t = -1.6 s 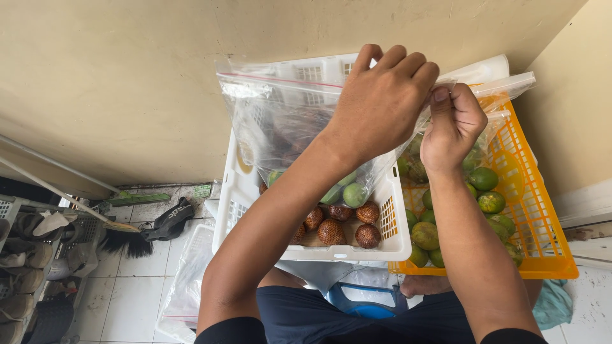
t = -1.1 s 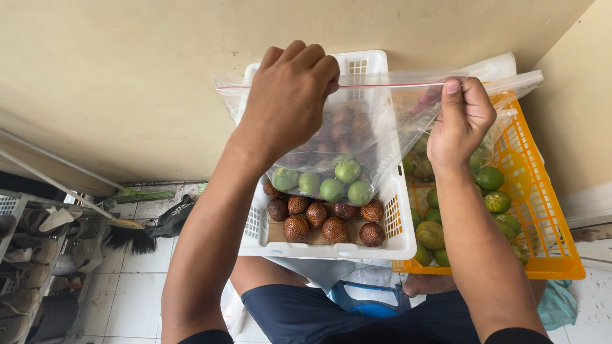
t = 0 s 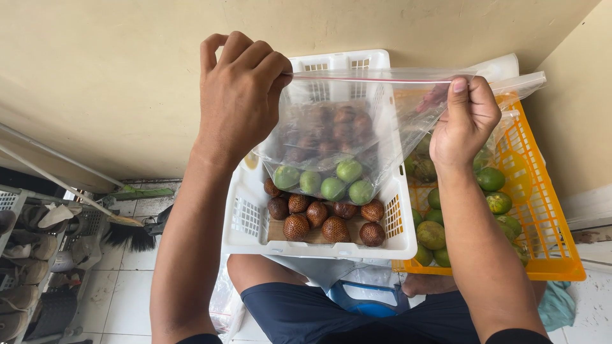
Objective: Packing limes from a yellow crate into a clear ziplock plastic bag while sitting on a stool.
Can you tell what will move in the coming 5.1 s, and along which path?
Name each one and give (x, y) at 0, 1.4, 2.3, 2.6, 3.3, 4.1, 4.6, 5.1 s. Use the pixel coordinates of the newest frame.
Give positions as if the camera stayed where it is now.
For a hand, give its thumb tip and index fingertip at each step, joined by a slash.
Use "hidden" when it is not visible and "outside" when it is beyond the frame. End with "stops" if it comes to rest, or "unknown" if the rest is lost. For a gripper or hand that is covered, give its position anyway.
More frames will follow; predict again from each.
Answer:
left hand: (281, 64)/(280, 78) (396, 98)/(392, 79) (354, 84)/(370, 88) (381, 86)/(388, 89) (398, 87)/(407, 90) (301, 76)/(303, 79) (254, 80)/(257, 76) (242, 92)/(238, 76)
right hand: (460, 81)/(444, 97) (447, 91)/(434, 106) (452, 90)/(442, 108) (456, 89)/(448, 110) (456, 89)/(440, 101) (466, 82)/(449, 95) (465, 80)/(449, 94) (460, 78)/(445, 96)

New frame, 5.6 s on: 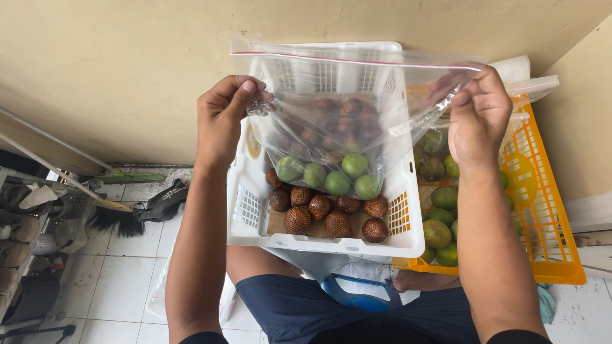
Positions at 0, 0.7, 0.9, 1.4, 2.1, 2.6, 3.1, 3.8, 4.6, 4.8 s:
clear ziplock bag with five limes: (337, 122) (332, 132) (336, 129) (337, 119) (334, 121) (334, 119) (331, 133) (332, 139) (329, 147) (329, 148)
left hand: (252, 84)/(263, 91) (274, 131)/(278, 130) (279, 142)/(282, 135) (260, 113)/(268, 118) (255, 116)/(263, 120) (262, 125)/(269, 128) (250, 123)/(261, 128) (245, 120)/(256, 124) (252, 128)/(263, 133) (257, 127)/(266, 134)
right hand: (457, 94)/(455, 76) (419, 120)/(423, 91) (397, 142)/(394, 133) (399, 118)/(392, 113) (398, 106)/(392, 107) (396, 114)/(392, 109) (400, 117)/(393, 114) (419, 95)/(405, 100) (391, 110)/(380, 114) (393, 112)/(382, 118)

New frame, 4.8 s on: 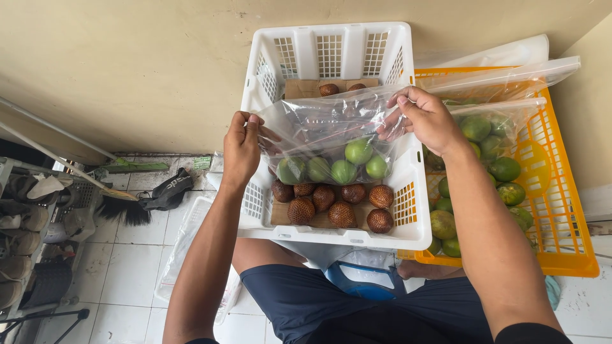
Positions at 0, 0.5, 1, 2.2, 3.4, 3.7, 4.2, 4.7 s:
clear ziplock bag with five limes: (333, 137) (334, 136) (337, 124) (337, 106) (347, 115) (348, 122) (362, 128) (355, 141)
left hand: (257, 116)/(267, 123) (254, 115)/(266, 122) (253, 103)/(246, 100) (252, 69)/(242, 50) (245, 67)/(236, 59) (347, 67)/(330, 47) (398, 79)/(372, 85) (387, 97)/(377, 99)
right hand: (401, 98)/(389, 104) (409, 91)/(397, 92) (430, 76)/(431, 75) (459, 69)/(480, 47) (480, 63)/(509, 56) (475, 66)/(502, 62) (482, 69)/(503, 61) (398, 109)/(399, 98)

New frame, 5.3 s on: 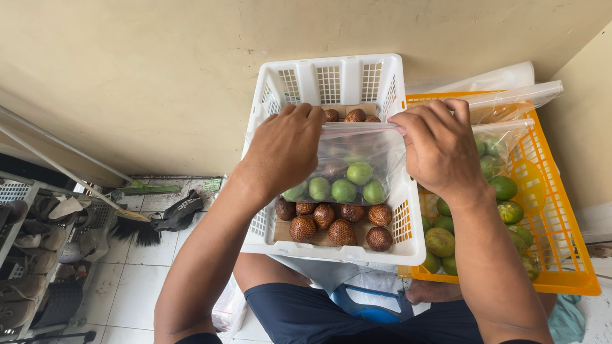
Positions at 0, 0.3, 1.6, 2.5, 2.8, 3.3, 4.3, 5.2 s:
clear ziplock bag with five limes: (338, 164) (334, 173) (338, 177) (337, 176) (336, 179) (342, 167) (340, 165) (339, 173)
left hand: (301, 129)/(317, 126) (329, 142)/(322, 139) (339, 146)/(337, 152) (327, 156)/(330, 149) (328, 142)/(325, 156) (333, 126)/(327, 130) (338, 128)/(321, 131) (346, 160)/(328, 150)
right hand: (397, 123)/(392, 122) (360, 161)/(361, 127) (356, 168)/(356, 139) (374, 148)/(359, 143) (366, 171)/(362, 151) (420, 144)/(414, 126) (409, 127)/(410, 122) (392, 139)/(384, 137)

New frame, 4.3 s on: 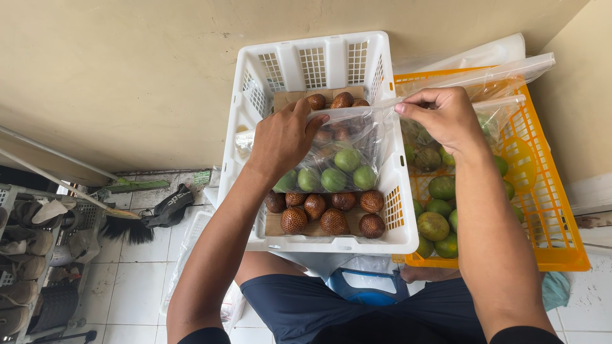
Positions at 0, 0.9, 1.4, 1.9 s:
clear ziplock bag with five limes: (327, 153) (326, 162) (325, 169) (325, 167)
left hand: (322, 115)/(305, 118) (333, 148)/(314, 138) (332, 153)/(318, 152) (306, 141)/(311, 140)
right hand: (398, 109)/(398, 104) (380, 124)/(372, 122) (350, 143)/(346, 141) (345, 151)/(340, 135)

